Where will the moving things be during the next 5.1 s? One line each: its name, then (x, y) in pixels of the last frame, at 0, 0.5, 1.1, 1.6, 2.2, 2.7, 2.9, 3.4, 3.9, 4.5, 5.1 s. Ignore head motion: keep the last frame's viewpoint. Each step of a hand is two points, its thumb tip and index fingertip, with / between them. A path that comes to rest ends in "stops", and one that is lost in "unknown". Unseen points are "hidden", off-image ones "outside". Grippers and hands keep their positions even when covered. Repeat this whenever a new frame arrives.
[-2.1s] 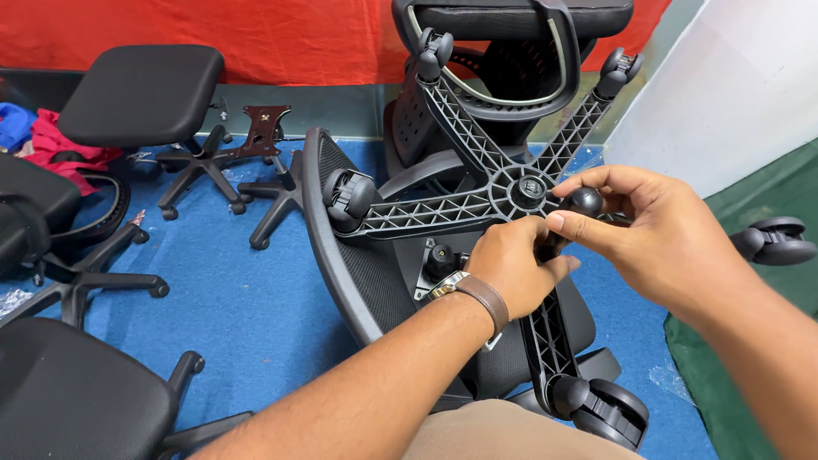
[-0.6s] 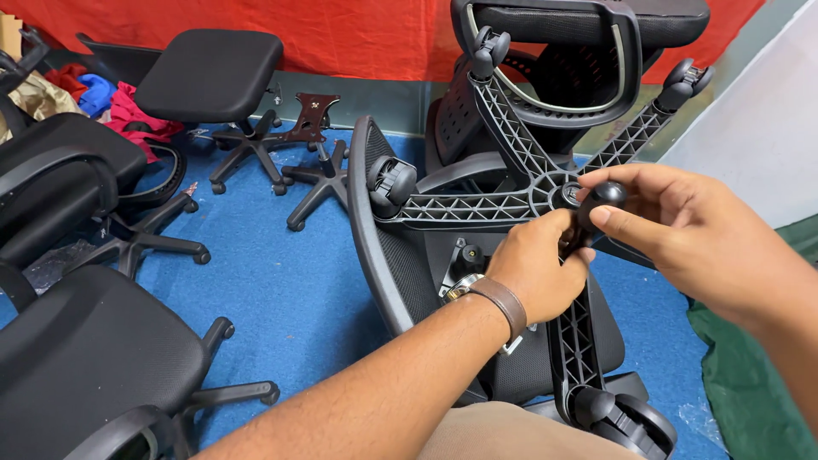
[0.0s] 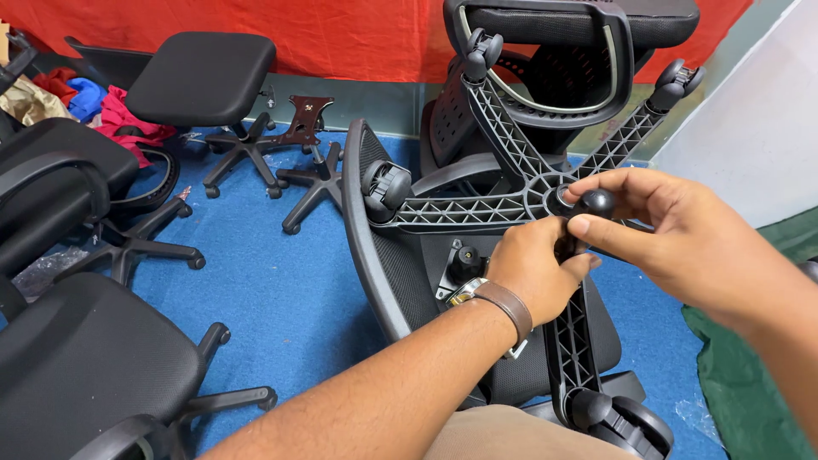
black-handled screwdriver: (582, 222) (578, 224) (588, 228) (582, 227) (576, 230) (587, 224) (611, 211) (621, 225) (618, 234) (584, 244) (598, 253)
left hand: (598, 260)/(581, 247) (593, 261)/(573, 251) (597, 267)/(575, 244) (596, 272)/(570, 258) (595, 269)/(577, 253) (579, 277)/(575, 250) (575, 274)/(577, 260) (565, 291)/(567, 281) (562, 297)/(566, 290) (596, 283)/(592, 273) (592, 293)/(594, 273)
right hand: (585, 229)/(577, 204) (582, 233)/(583, 203) (576, 232)/(559, 208) (580, 240)/(584, 217) (582, 239)/(573, 212) (575, 230)/(580, 215) (618, 192)/(609, 173) (630, 203)/(616, 181) (624, 213)/(611, 192) (592, 254)/(577, 221) (612, 264)/(590, 223)

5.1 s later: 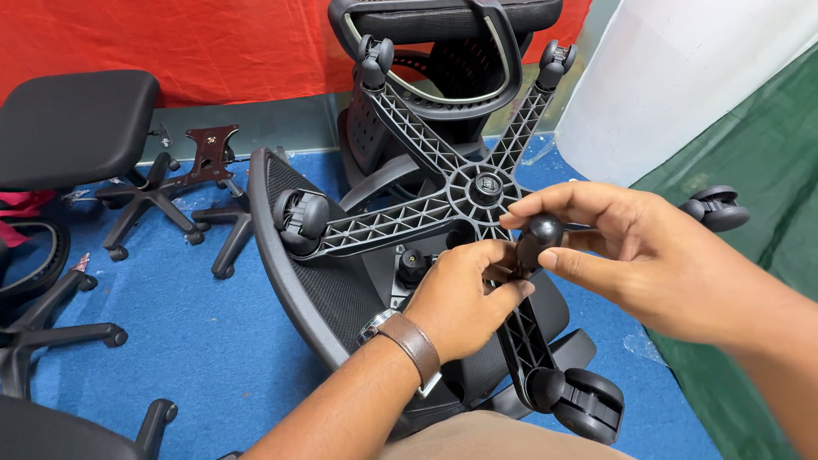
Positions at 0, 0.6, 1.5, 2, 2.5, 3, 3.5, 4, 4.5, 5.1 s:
left hand: (534, 286)/(533, 265) (542, 287)/(533, 263) (534, 279)/(527, 264) (542, 281)/(525, 265) (541, 283)/(522, 263) (542, 282)/(535, 260) (531, 284)/(524, 270) (540, 283)/(526, 265) (529, 288)/(512, 271) (544, 287)/(520, 259)
right hand: (543, 260)/(516, 221) (531, 260)/(517, 224) (540, 244)/(510, 215) (533, 251)/(512, 218) (532, 256)/(521, 217) (528, 253)/(511, 216) (525, 254)/(503, 217) (530, 252)/(507, 209) (523, 264)/(503, 224) (526, 256)/(502, 218)

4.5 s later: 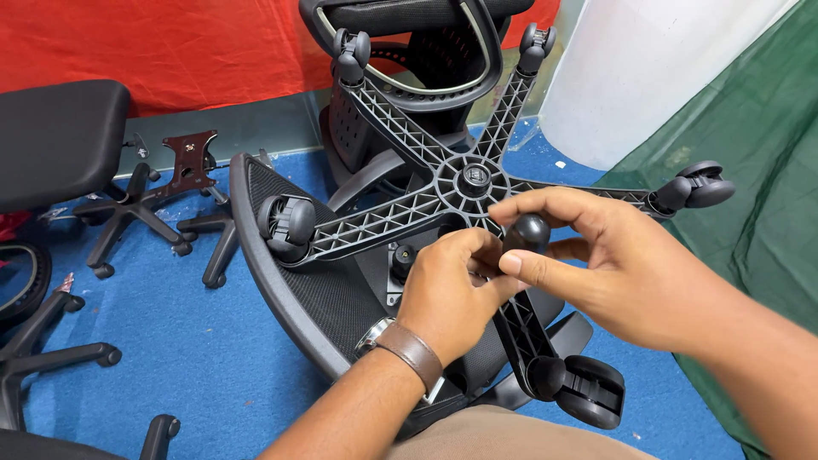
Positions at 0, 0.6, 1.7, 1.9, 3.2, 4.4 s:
black-handled screwdriver: (519, 247) (510, 240) (529, 236) (528, 232) (520, 234) (517, 229)
left hand: (521, 281)/(503, 264) (536, 279)/(510, 252) (537, 275)/(518, 253) (532, 270)/(523, 255) (538, 265)/(525, 256) (537, 270)/(507, 254)
right hand: (513, 258)/(491, 218) (515, 249)/(490, 211) (529, 246)/(520, 217) (531, 240)/(501, 194) (524, 245)/(482, 203) (518, 242)/(511, 211)

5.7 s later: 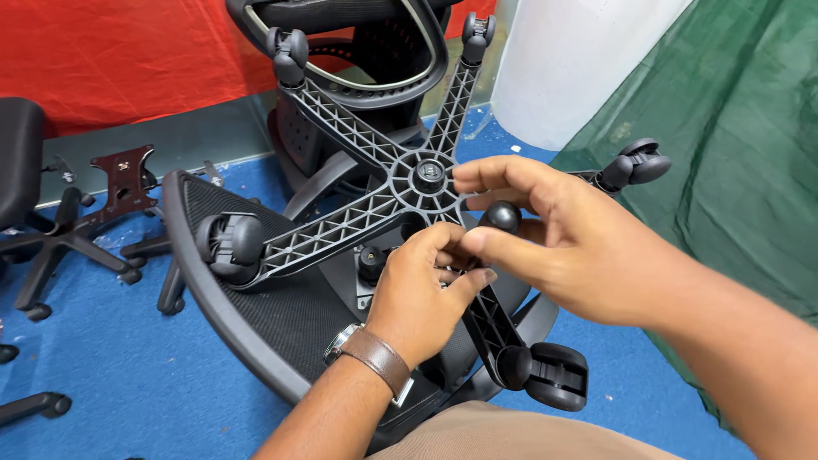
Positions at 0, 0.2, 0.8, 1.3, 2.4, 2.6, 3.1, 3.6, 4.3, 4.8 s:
black-handled screwdriver: (491, 230) (494, 233) (467, 236) (462, 235) (491, 233) (492, 229) (486, 232) (490, 229) (503, 232) (493, 247)
left hand: (489, 276)/(478, 251) (491, 277)/(472, 252) (476, 273)/(461, 259) (484, 271)/(463, 256) (504, 264)/(495, 237) (496, 272)/(483, 253) (498, 268)/(488, 259) (497, 269)/(480, 254) (512, 280)/(480, 261) (507, 286)/(485, 266)
right hand: (477, 236)/(457, 194) (466, 239)/(467, 231) (450, 251)/(473, 230) (457, 252)/(463, 220) (486, 250)/(476, 221) (481, 242)/(463, 187) (484, 252)/(451, 208) (474, 244)/(466, 203) (488, 253)/(483, 225) (483, 273)/(498, 228)

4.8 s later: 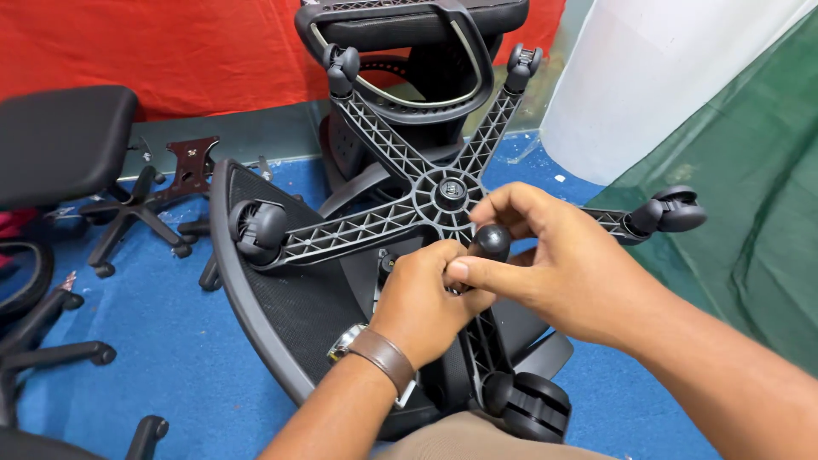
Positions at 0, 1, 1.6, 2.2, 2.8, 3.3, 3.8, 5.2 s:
black-handled screwdriver: (483, 253) (489, 245) (476, 210) (470, 231) (458, 230) (467, 230) (455, 229) (453, 228)
left hand: (491, 292)/(474, 271) (472, 301)/(469, 280) (457, 261)/(463, 248) (466, 265)/(463, 241) (462, 264)/(455, 254) (464, 267)/(454, 248) (460, 270)/(446, 250) (458, 263)/(447, 248)
right hand: (467, 275)/(491, 236) (466, 258)/(479, 205) (459, 229)/(458, 193) (445, 241)/(458, 227) (435, 239)/(442, 193) (442, 236)/(453, 214) (442, 239)/(449, 208) (425, 232)/(447, 217)

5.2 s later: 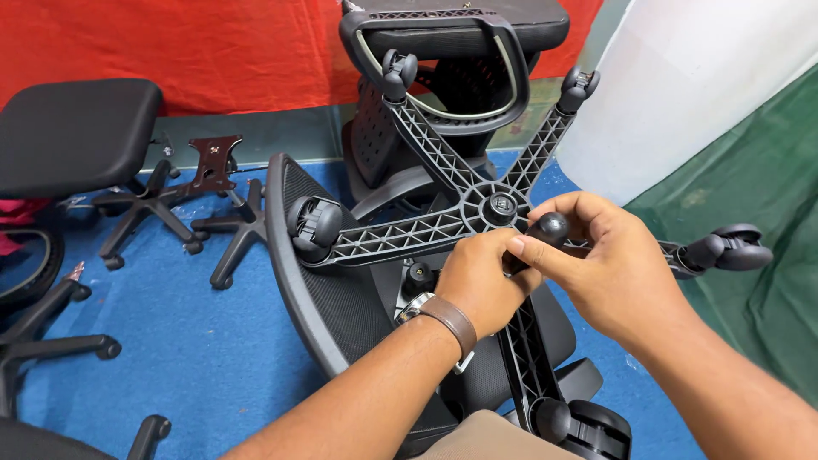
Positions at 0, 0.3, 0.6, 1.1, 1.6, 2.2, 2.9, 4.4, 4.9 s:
right hand: (516, 242)/(533, 228) (523, 237)/(522, 201) (520, 245)/(520, 230) (522, 253)/(536, 242) (516, 250)/(542, 237) (525, 243)/(549, 229) (525, 238)/(521, 204) (539, 231)/(525, 201) (529, 234)/(513, 202)

